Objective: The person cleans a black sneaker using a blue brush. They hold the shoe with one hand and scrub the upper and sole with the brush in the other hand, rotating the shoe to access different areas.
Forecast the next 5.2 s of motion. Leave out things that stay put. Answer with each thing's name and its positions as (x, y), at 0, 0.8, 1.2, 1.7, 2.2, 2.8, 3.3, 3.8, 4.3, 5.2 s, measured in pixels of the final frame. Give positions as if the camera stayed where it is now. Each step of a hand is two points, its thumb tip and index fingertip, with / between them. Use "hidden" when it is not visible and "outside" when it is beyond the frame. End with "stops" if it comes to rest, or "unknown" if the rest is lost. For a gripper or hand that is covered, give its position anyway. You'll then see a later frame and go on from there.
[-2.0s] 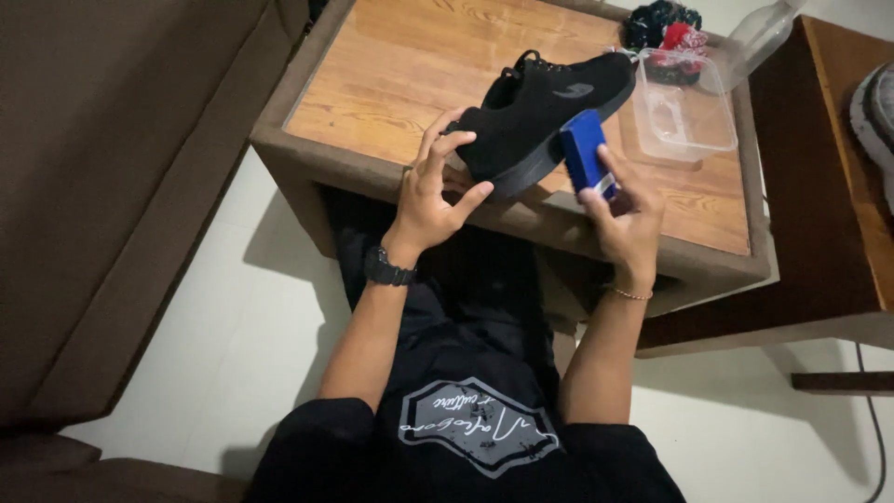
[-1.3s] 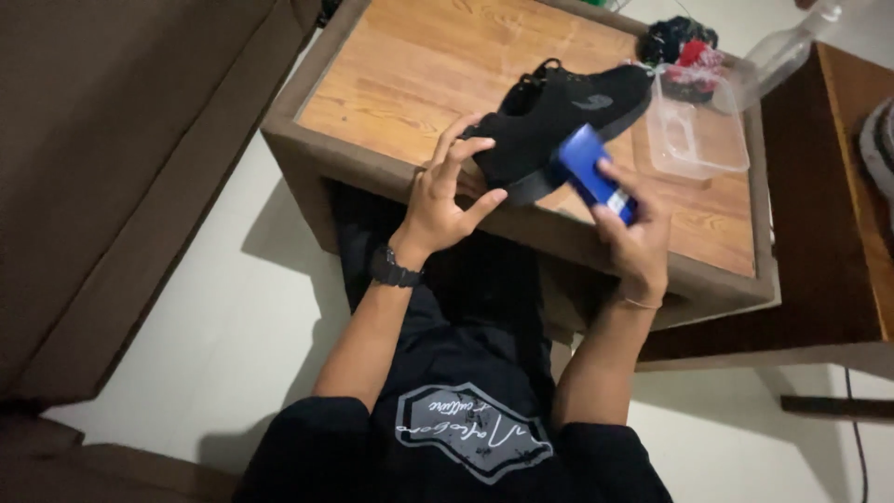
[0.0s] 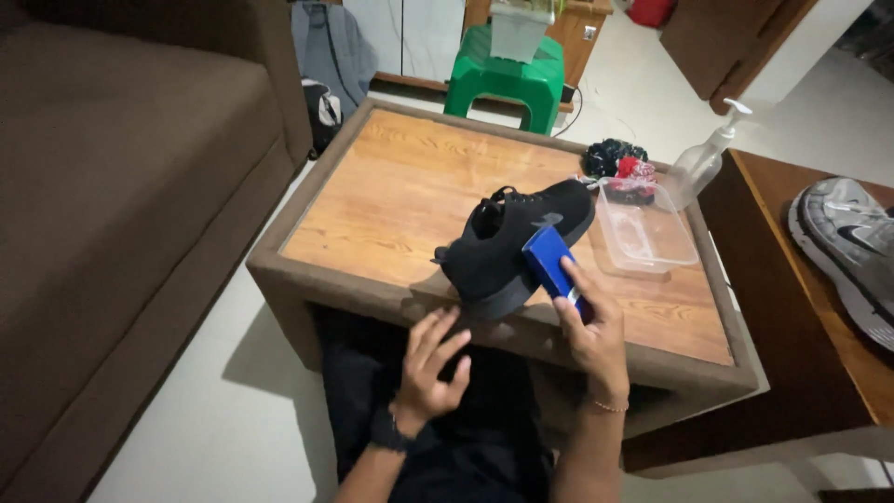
black sneaker: (514, 247) (514, 247) (522, 238) (513, 229) (506, 227) stops
blue shoe brush: (556, 271) (550, 272) (550, 271) (539, 259) (541, 264) (531, 270) (517, 284) (519, 284) (531, 273) (531, 272)
left hand: (468, 356)/(471, 331) (506, 407)/(465, 360) (503, 319)/(489, 223) (484, 280)/(469, 223) stops
right hand: (556, 300)/(563, 260) (545, 306)/(553, 261) (533, 314)/(555, 254) (520, 305)/(540, 246) (533, 294)/(541, 247) (522, 312)/(528, 261) (514, 320)/(515, 271) (518, 319)/(521, 270) (523, 313)/(531, 260) (526, 309)/(535, 257)

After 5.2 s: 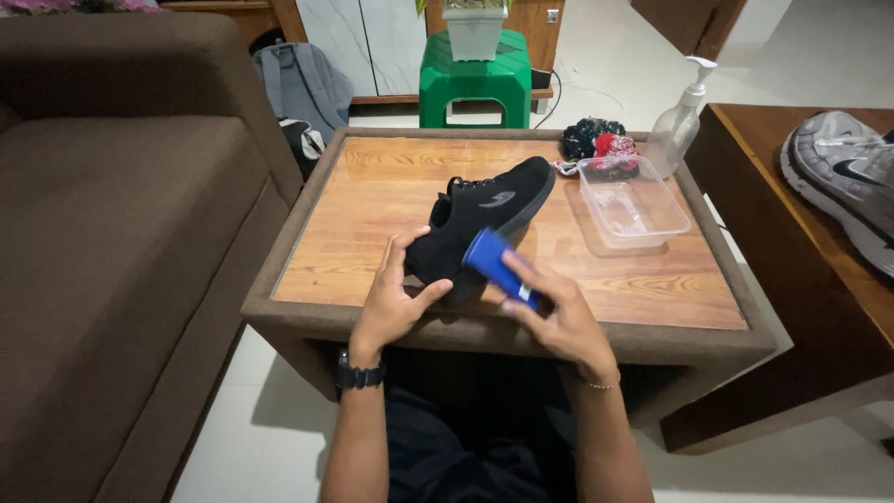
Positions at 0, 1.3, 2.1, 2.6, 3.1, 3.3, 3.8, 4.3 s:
blue shoe brush: (503, 270) (497, 281) (498, 274) (491, 289) (490, 291) (519, 251) (512, 258) (497, 278)
right hand: (504, 308)/(503, 253) (499, 324)/(495, 270) (497, 317)/(493, 265) (495, 329)/(486, 276) (497, 331)/(487, 281) (507, 295)/(513, 238) (507, 304)/(509, 246) (500, 322)/(496, 264)

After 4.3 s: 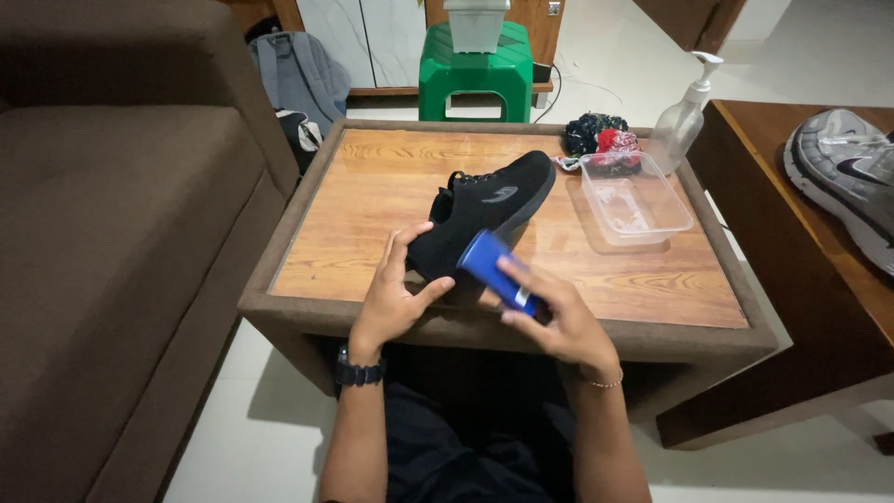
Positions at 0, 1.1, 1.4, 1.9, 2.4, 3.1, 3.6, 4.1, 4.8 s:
blue shoe brush: (500, 274) (500, 275) (499, 282) (487, 306) (499, 284) (514, 260) (493, 289) (494, 290) (527, 248)
right hand: (502, 319)/(499, 260) (502, 319)/(498, 267) (502, 321)/(499, 268) (500, 339)/(487, 293) (501, 324)/(498, 274) (506, 307)/(505, 254) (500, 325)/(493, 278) (502, 329)/(496, 278) (514, 288)/(523, 236)

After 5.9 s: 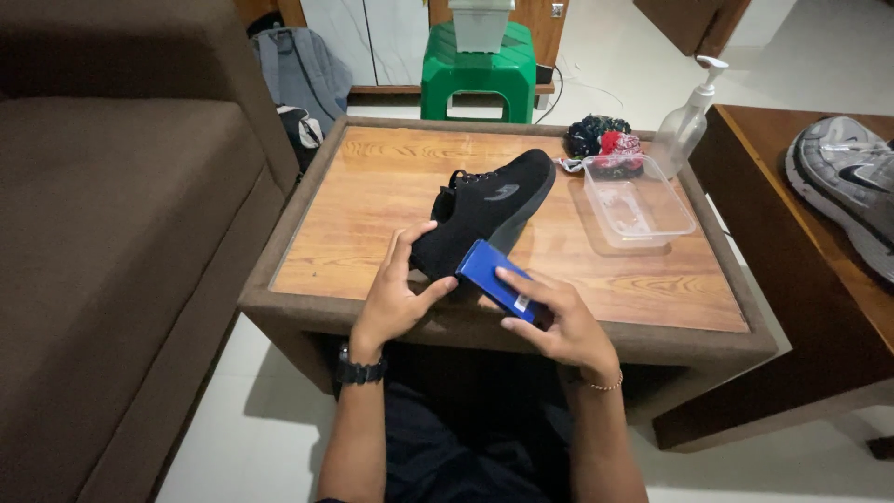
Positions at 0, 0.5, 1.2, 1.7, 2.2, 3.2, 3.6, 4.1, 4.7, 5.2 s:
black sneaker: (482, 214) (481, 213) (481, 214) (483, 214) (484, 219) (466, 221) (464, 212) (464, 213) (465, 243) (472, 235)
blue shoe brush: (499, 281) (492, 291) (514, 260) (502, 279) (490, 300) (510, 265) (524, 243) (520, 242) (540, 244) (542, 230)
left hand: (458, 282)/(436, 223) (457, 283)/(436, 223) (459, 282)/(437, 223) (460, 281)/(439, 222) (457, 282)/(435, 224) (461, 289)/(427, 226) (454, 287)/(423, 221) (438, 262)/(420, 226) (414, 247)/(426, 237) (417, 241)/(430, 255)
right hand: (503, 322)/(500, 268) (500, 329)/(494, 281) (509, 305)/(512, 251) (504, 321)/(501, 268) (503, 336)/(493, 291) (516, 301)/(514, 249) (518, 292)/(517, 241) (515, 291)/(519, 239) (528, 287)/(549, 233) (538, 272)/(558, 224)

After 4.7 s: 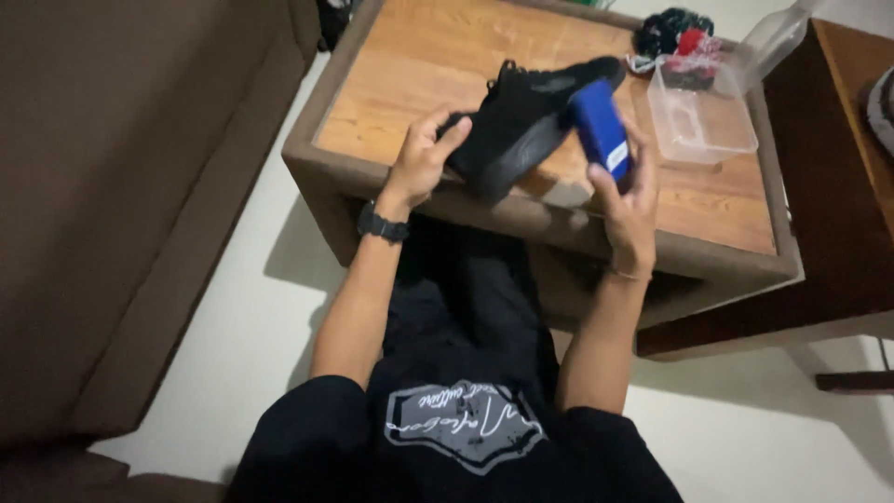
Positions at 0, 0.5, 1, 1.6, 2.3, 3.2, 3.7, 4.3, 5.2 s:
blue shoe brush: (602, 131) (604, 118) (603, 119) (613, 119) (633, 58) (636, 61) (636, 56) stops
left hand: (468, 115)/(482, 107) (472, 110)/(481, 129) (470, 109)/(480, 116) (477, 114)/(483, 125) (472, 116)/(478, 125) (488, 130)/(475, 119) (486, 131)/(466, 130) (488, 133)/(472, 127) (489, 132)/(477, 124)
right hand: (579, 175)/(613, 122) (588, 163)/(622, 115) (602, 162)/(625, 121) (610, 166)/(634, 123) (649, 92)/(632, 38) (654, 87)/(640, 36) (657, 82)/(647, 41) (645, 85)/(646, 39) (639, 86)/(642, 39)

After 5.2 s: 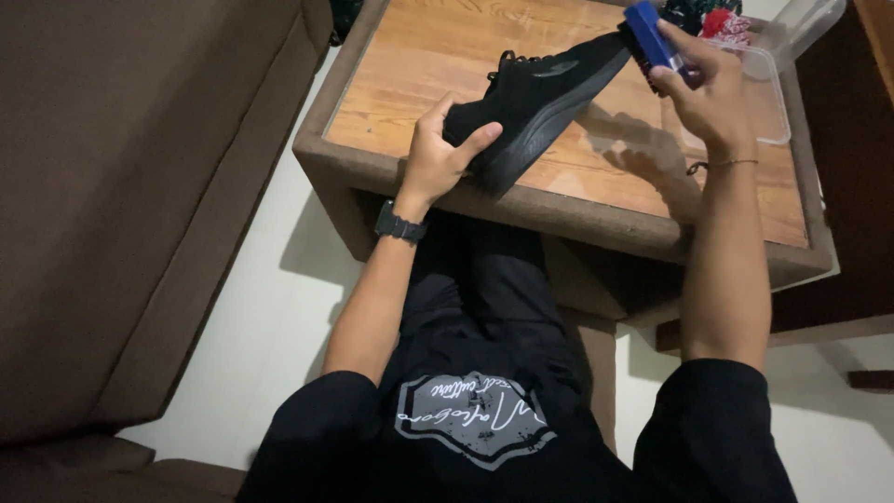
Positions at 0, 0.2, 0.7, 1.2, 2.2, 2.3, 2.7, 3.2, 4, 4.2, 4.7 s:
blue shoe brush: (652, 43) (651, 43) (651, 49) (651, 55) (646, 45) (648, 55) (650, 41) (650, 44) (647, 63) (651, 60) (649, 55)

